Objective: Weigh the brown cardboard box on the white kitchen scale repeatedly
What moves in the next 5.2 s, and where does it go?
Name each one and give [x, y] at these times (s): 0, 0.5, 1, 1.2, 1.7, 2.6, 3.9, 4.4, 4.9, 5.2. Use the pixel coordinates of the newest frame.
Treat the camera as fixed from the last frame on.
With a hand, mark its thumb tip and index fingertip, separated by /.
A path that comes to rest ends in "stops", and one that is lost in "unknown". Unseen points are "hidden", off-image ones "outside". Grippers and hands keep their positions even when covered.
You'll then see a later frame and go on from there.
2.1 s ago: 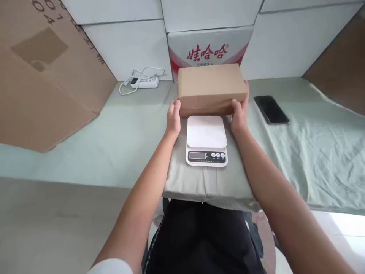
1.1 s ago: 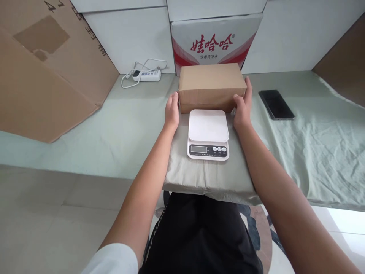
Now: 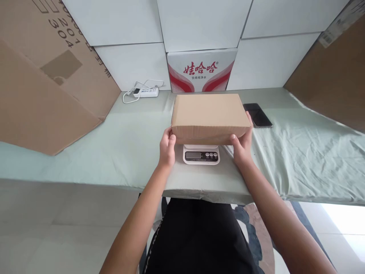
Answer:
brown cardboard box: [210, 119] [210, 118] [207, 96] [204, 101] [206, 98] [204, 100] [212, 116] [205, 96] [203, 102] [204, 102]
left hand: [173, 133]/[178, 129] [174, 134]/[179, 125] [175, 104]/[179, 102] [176, 107]/[180, 103] [179, 107]/[182, 106] [180, 107]/[185, 106] [173, 133]/[180, 119] [178, 105]/[180, 100] [180, 105]/[180, 108] [175, 105]/[177, 104]
right hand: [228, 138]/[243, 112] [232, 138]/[244, 110] [229, 98]/[236, 80] [223, 105]/[229, 88] [223, 102]/[228, 88] [220, 109]/[228, 91] [238, 131]/[249, 106] [224, 104]/[232, 85] [220, 107]/[227, 91] [228, 105]/[234, 93]

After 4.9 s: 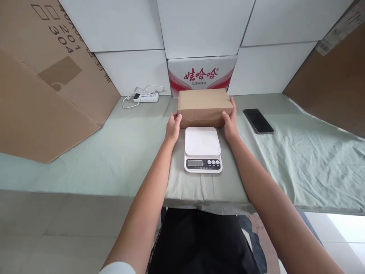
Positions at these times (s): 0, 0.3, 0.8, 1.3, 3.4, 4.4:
brown cardboard box: [204, 108] [205, 108] [206, 103] [212, 124] [205, 106] [205, 107]
left hand: [181, 111]/[181, 114] [176, 111]/[177, 110] [177, 110]/[183, 110] [170, 141]/[181, 134] [179, 109]/[185, 114] [176, 110]/[183, 111]
right hand: [222, 113]/[228, 97] [229, 111]/[235, 98] [231, 111]/[228, 96] [242, 142]/[243, 119] [228, 110]/[226, 99] [226, 111]/[227, 99]

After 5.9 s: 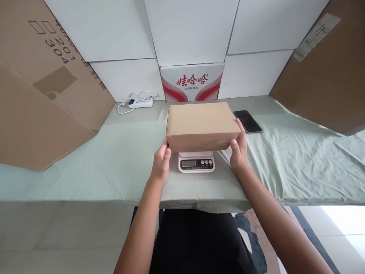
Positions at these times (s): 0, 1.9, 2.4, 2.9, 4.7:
brown cardboard box: [201, 127] [194, 110] [201, 111] [201, 127] [199, 98]
left hand: [168, 147]/[173, 133] [169, 115]/[174, 114] [165, 126]/[173, 117] [167, 142]/[175, 132] [166, 111]/[174, 110]
right hand: [230, 141]/[234, 119] [211, 116]/[211, 104] [223, 122]/[224, 105] [226, 141]/[230, 121] [227, 109]/[226, 93]

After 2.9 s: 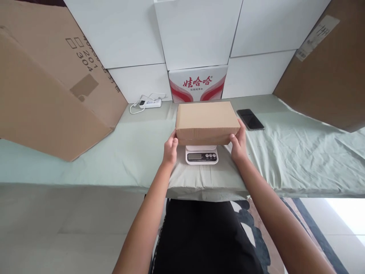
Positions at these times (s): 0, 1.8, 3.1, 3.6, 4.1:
brown cardboard box: [206, 123] [204, 98] [201, 109] stops
left hand: [176, 136]/[182, 128] [175, 110]/[182, 109] [175, 114]/[180, 114] [176, 114]/[181, 114] unknown
right hand: [229, 136]/[233, 118] [230, 107]/[229, 93] [220, 113]/[220, 106] [219, 113]/[219, 106] [218, 114]/[217, 107]

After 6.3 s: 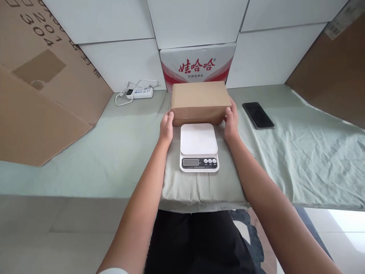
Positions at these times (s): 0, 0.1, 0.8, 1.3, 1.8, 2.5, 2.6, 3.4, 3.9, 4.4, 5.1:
brown cardboard box: [200, 104] [201, 103] [201, 103] [201, 103] [203, 98] [210, 124] [210, 125] [204, 95] [203, 103] [203, 104] [207, 106]
left hand: [171, 110]/[176, 111] [172, 110]/[176, 112] [168, 109]/[176, 109] [170, 110]/[177, 111] [172, 111]/[177, 112] [172, 140]/[174, 134] [170, 141]/[173, 133] [173, 108]/[175, 106] [174, 110]/[177, 110] [163, 109]/[173, 107] [165, 129]/[180, 118]

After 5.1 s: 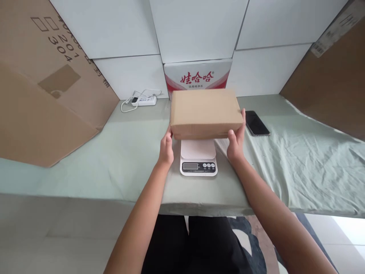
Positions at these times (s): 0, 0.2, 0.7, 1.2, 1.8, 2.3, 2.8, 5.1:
brown cardboard box: [205, 114] [203, 127] [204, 128] [209, 115] [201, 109] stops
left hand: [167, 135]/[180, 124] [161, 150]/[178, 139] [163, 148]/[177, 135] [163, 137]/[176, 128] [169, 112]/[181, 116] [173, 115]/[181, 115] [172, 115]/[180, 116] unknown
right hand: [228, 132]/[239, 108] [227, 145]/[237, 122] [232, 143]/[238, 121] [241, 132]/[244, 107] [218, 117]/[224, 103] stops

